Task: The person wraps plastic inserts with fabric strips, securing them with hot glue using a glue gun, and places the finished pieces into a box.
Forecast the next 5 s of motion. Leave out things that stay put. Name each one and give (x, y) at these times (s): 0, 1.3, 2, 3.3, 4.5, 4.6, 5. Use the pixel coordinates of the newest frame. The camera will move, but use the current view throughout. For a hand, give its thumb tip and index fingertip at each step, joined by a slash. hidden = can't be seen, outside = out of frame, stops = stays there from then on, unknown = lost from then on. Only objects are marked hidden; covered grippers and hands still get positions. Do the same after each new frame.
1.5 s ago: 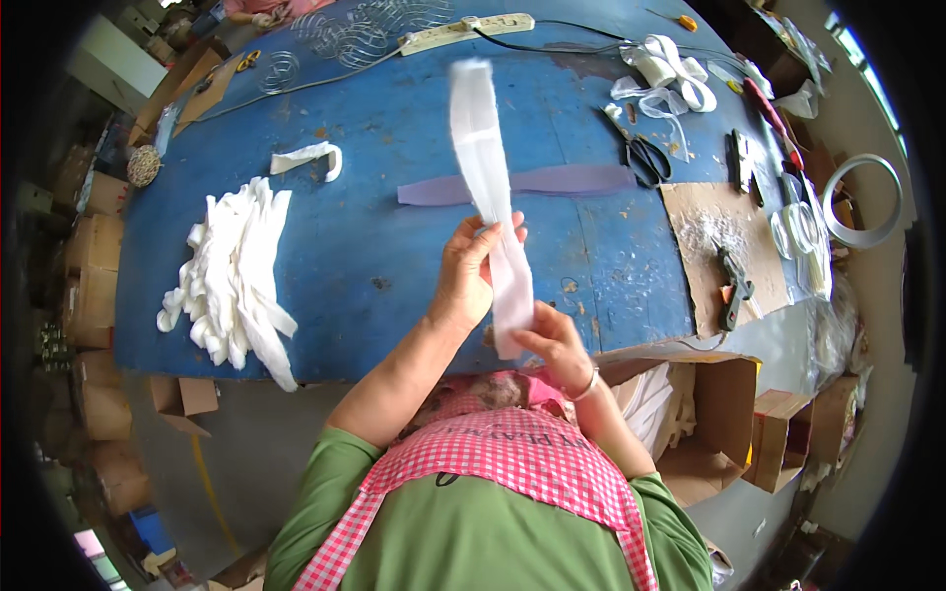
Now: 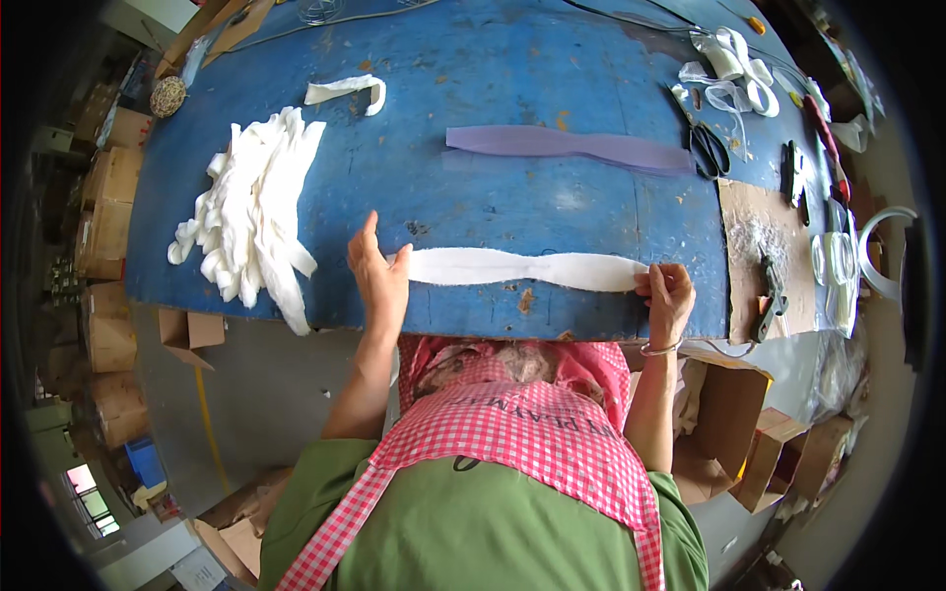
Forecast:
dark hot glue gun: (773, 295) (773, 295) (773, 295) (773, 295) (638, 306) (614, 303) (597, 300)
left hand: (397, 246)/(379, 215) (539, 289)/(539, 254) (572, 297)/(580, 249) (539, 277)/(539, 242) stops
right hand: (654, 265)/(652, 271) (593, 285)/(600, 266) (620, 269)/(635, 248) (677, 290)/(690, 271) (620, 337)/(620, 329) (601, 333)/(600, 326) (586, 333)/(588, 334)

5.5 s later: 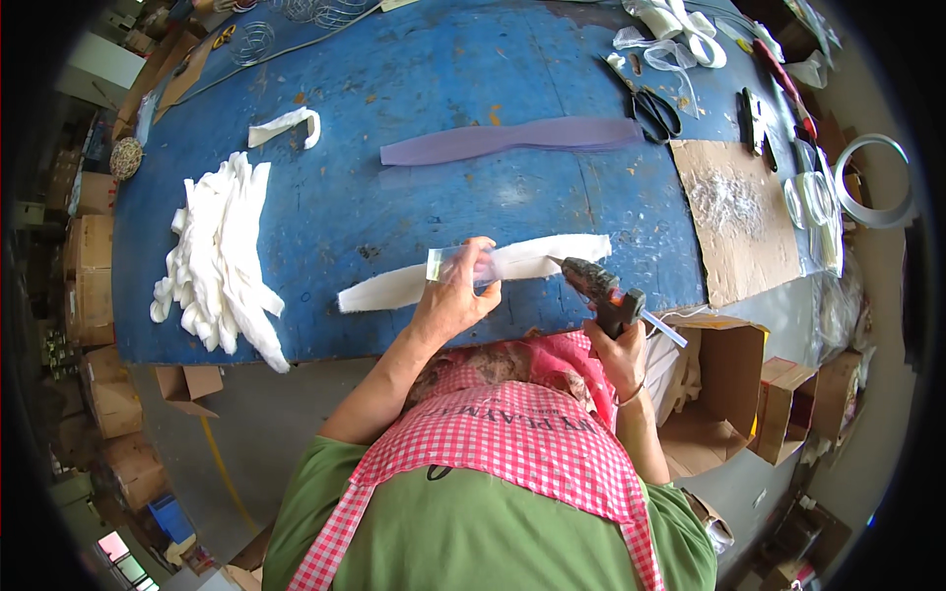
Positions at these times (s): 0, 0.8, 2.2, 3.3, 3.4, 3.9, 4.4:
translucent purple plastic insert: (466, 266) (471, 266) (488, 267) (488, 271) (488, 271) (489, 270) (498, 271)
dark hot glue gun: (602, 290) (652, 287) (743, 257) stops
right hand: (588, 324)/(591, 310) (635, 315)/(637, 302) (616, 243)/(613, 252) (610, 246)/(611, 250) (610, 246)/(613, 250) (614, 247)/(615, 250) (608, 260)/(602, 264)

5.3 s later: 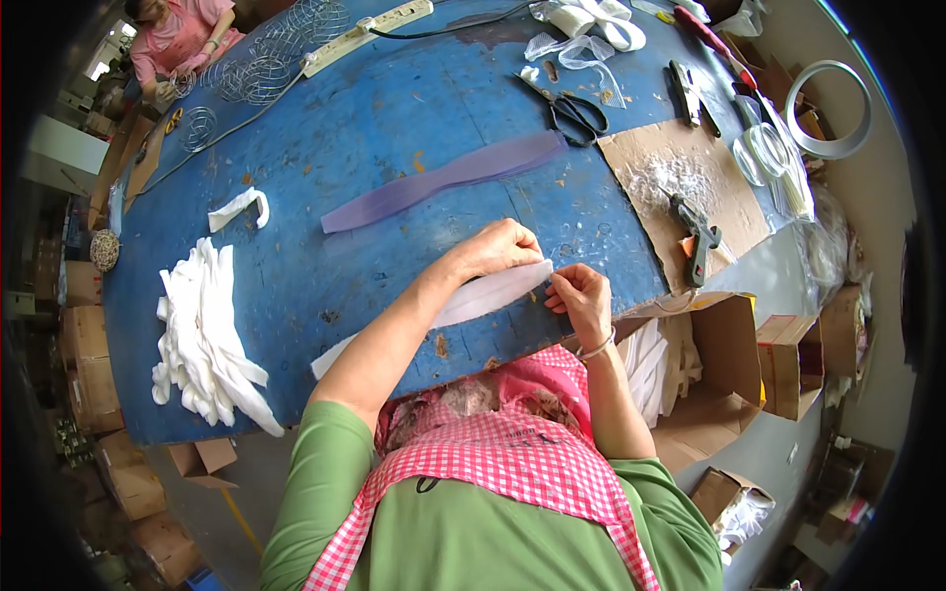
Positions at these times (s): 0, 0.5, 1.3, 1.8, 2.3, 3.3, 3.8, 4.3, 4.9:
left hand: (538, 258)/(534, 261) (539, 262)/(536, 264) (542, 257)/(539, 265) (538, 264)/(540, 268) (538, 268)/(537, 272) (535, 261)/(533, 267) (540, 263)/(538, 264) (507, 277)/(512, 263) (430, 365)/(424, 337)

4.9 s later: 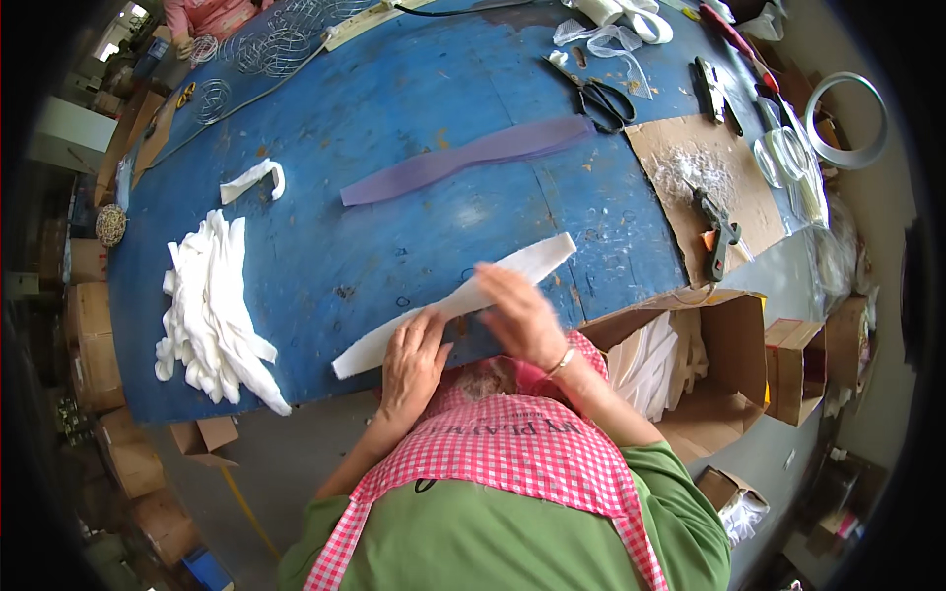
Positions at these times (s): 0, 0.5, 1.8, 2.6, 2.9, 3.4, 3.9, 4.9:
white fabric strip: (455, 303) (454, 304) (641, 349) hidden hidden hidden hidden hidden
translucent purple plastic insert: (455, 303) (454, 304) (641, 349) hidden hidden hidden hidden hidden
white fabric strip: hidden hidden hidden hidden hidden (232, 324) (376, 266) (468, 280)
left hand: (446, 345)/(441, 316) (445, 348)/(441, 314) (501, 326)/(512, 294) (490, 324)/(490, 291) (331, 312)/(325, 302) (229, 354)/(228, 352) (407, 291)/(414, 282) (378, 299)/(374, 293)
right hand: (485, 318)/(479, 278) (515, 294)/(512, 260) (675, 383)/(678, 383) (683, 380)/(690, 377) (662, 283)/(669, 264) (543, 261)/(536, 244) (459, 311)/(458, 275) (592, 255)/(585, 231)

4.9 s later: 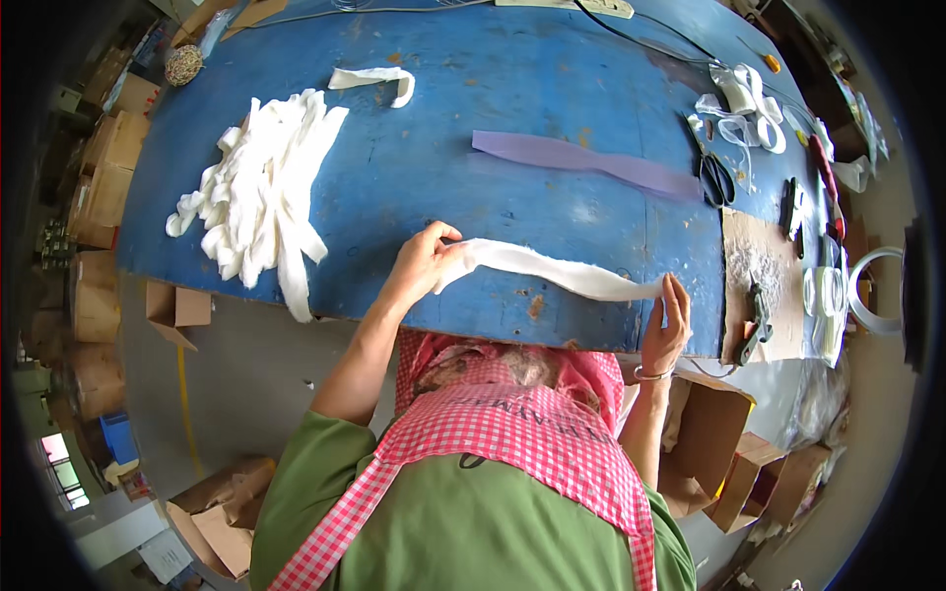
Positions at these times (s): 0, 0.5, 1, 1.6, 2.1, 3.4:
translucent purple plastic insert: hidden hidden hidden (596, 159) (596, 159) (555, 265)
left hand: (460, 247)/(457, 241) (453, 252)/(450, 240) (461, 257)/(457, 254) (458, 197)/(446, 181) (484, 165)/(485, 166) (432, 252)/(438, 259)
right hand: (664, 298)/(669, 275) (665, 303)/(662, 291) (687, 294)/(686, 275) (667, 305)/(666, 278) (672, 299)/(676, 284) (551, 269)/(543, 267)

